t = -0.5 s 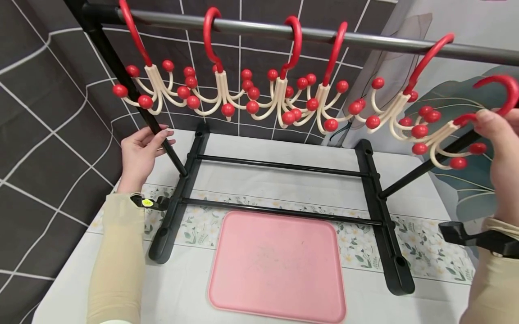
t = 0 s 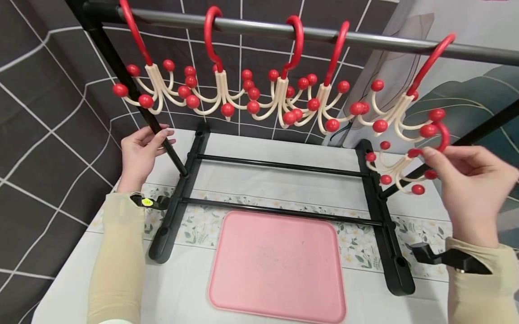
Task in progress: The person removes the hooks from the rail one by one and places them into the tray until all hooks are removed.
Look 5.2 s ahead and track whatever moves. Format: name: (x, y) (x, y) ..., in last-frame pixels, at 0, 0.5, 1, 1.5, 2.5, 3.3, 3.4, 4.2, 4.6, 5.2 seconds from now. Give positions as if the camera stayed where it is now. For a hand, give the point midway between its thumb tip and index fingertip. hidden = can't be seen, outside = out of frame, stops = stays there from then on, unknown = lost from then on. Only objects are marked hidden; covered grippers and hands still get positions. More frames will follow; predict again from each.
red and cream multi-prong hook: (406, 161) (348, 186) (278, 218) (247, 235) (242, 234) stops
red and cream multi-prong hook: (404, 103) (404, 103) (404, 103) (404, 103) (404, 103) (404, 103) (404, 103) (401, 101) (407, 102) (420, 103)
right hand: (439, 149) (371, 178) (294, 214) (258, 232) (255, 224) (366, 149) (391, 135) (439, 65) (441, 64) (475, 70)

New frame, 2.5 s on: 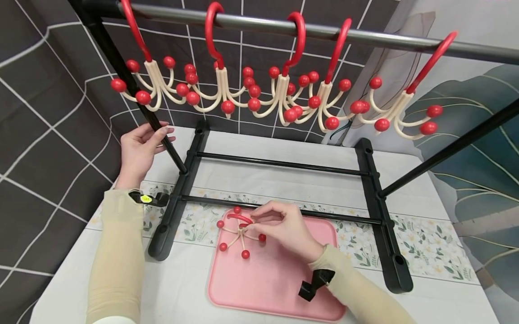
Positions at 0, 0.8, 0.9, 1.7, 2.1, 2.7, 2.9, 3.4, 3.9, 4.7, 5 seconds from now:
red and cream multi-prong hook: (403, 101) (403, 101) (403, 101) (401, 99) (408, 101) (421, 102) (420, 101) (438, 90) (402, 125) (356, 170) (330, 188)
right hand: (254, 222) (366, 147) (392, 133) (440, 63) (442, 63) (476, 68) (478, 68) (501, 56) unknown

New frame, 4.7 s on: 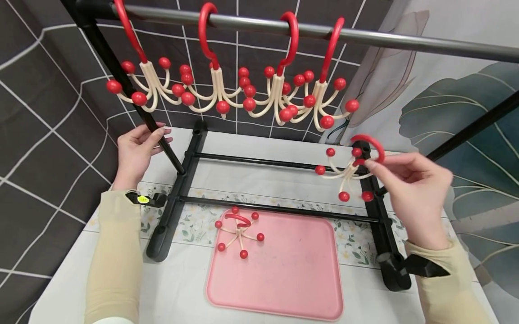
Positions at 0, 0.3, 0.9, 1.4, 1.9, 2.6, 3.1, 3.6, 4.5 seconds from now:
red and cream multi-prong hook: (352, 168) (326, 186) (291, 220) (281, 235) (278, 236) stops
right hand: (382, 161) (350, 180) (311, 216) (299, 231) (294, 235) (292, 235) (309, 210) (352, 148) (334, 59)

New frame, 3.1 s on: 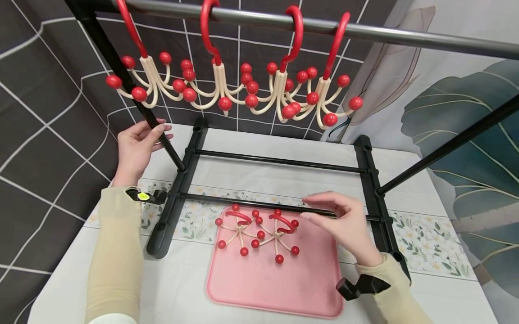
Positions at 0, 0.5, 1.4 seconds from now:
right hand: (310, 209) (356, 146) (339, 55)

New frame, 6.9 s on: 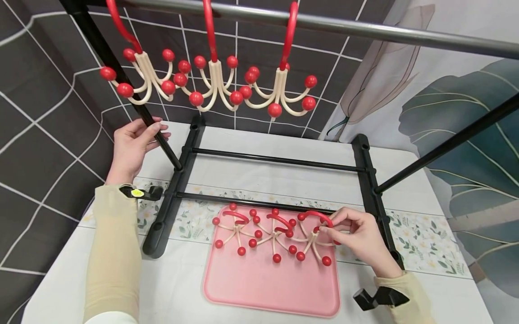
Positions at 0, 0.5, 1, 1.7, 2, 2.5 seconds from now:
right hand: (332, 231) (327, 235) (325, 233) (347, 178) (344, 153) (316, 100)

